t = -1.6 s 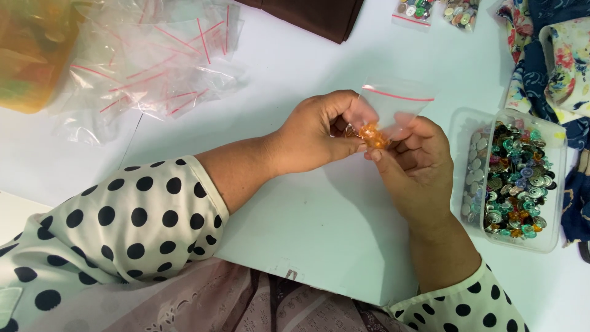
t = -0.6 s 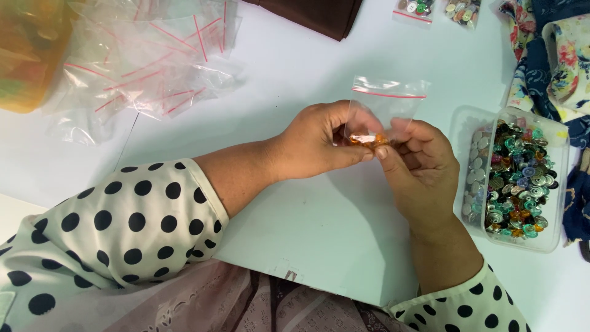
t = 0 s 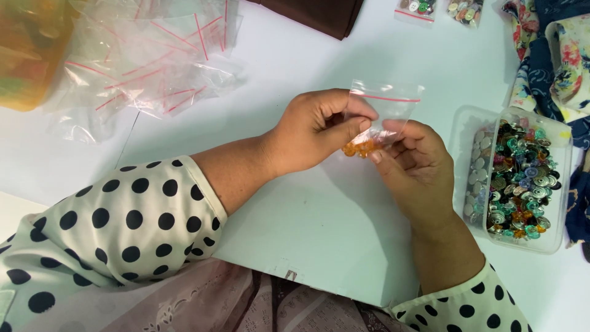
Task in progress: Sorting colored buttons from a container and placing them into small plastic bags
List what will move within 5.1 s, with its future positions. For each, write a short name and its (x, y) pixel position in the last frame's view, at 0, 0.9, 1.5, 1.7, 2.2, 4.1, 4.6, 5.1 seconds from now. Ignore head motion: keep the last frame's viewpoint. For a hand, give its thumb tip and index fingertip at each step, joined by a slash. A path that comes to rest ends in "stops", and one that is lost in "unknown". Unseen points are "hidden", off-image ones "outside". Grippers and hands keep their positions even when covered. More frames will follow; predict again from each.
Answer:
small zip bag of orange buttons: (381, 120) (379, 146) (375, 148) (372, 149) (365, 164) hidden hidden hidden
left hand: (366, 123)/(372, 117) (370, 131)/(375, 141) (365, 129)/(377, 137) (364, 130)/(370, 142) (367, 161)/(371, 161) (196, 232)/(197, 220) (339, 294)/(338, 291) outside
right hand: (373, 154)/(389, 125) (413, 133)/(409, 135) (411, 139)/(411, 139) (409, 141)/(409, 141) (405, 163)/(408, 163) unknown

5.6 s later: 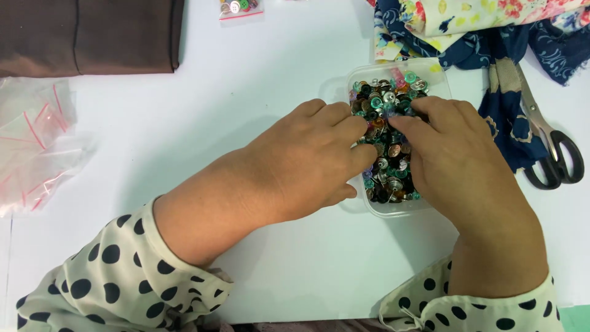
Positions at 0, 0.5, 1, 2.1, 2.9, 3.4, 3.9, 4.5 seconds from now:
round silver button: hidden hidden hidden hidden hidden hidden (264, 210) (253, 201)
left hand: (349, 193)/(356, 157) (348, 187)/(352, 158) (348, 154)/(359, 154) (379, 160)/(372, 153) (413, 120)/(410, 126) (397, 132)/(392, 140) (220, 215)/(219, 217) (256, 203)/(256, 204)
right hand: (419, 143)/(395, 117) (451, 131)/(410, 111) (440, 135)/(405, 124) (416, 156)/(421, 148) (454, 113)/(463, 117) (436, 115)/(446, 121) (244, 230)/(252, 233) (446, 119)/(448, 117)

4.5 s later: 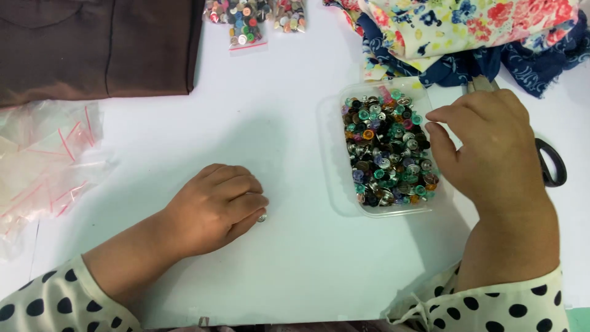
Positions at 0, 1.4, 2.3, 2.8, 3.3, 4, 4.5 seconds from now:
round silver button: hidden (283, 183) (260, 213) stops
round silver button: hidden (351, 170) (257, 191) hidden hidden (257, 193) (257, 193)
round silver button: hidden hidden hidden hidden hidden (276, 163) (232, 191)
round silver button: hidden hidden hidden hidden hidden (376, 124) (275, 199)
left hand: (261, 203)/(261, 204) (277, 181)/(289, 179) (218, 196)/(222, 192) (299, 168)/(306, 172) (350, 145)/(351, 152) (265, 165)/(266, 166) (209, 198)/(211, 200)
right hand: (426, 127)/(427, 126) (368, 172)/(365, 177) (244, 195)/(247, 192) (403, 129)/(394, 122) (398, 146)/(386, 139) (391, 134)/(388, 137) (282, 200)/(283, 201)

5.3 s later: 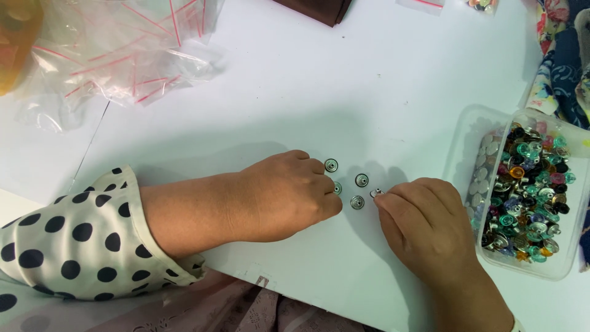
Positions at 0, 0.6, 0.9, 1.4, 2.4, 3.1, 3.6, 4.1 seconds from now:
left hand: (306, 194)/(309, 208) (302, 188)/(307, 203) (305, 186)/(316, 199) (328, 192)/(318, 199) (328, 206)/(326, 199) (327, 208)/(332, 200) stops
right hand: (378, 198)/(380, 201) (375, 197)/(377, 198) (377, 200)/(377, 196) (390, 209)/(393, 212) (405, 211)/(408, 214) (406, 212)/(410, 211) (404, 212)/(410, 210) (412, 213)/(418, 212)

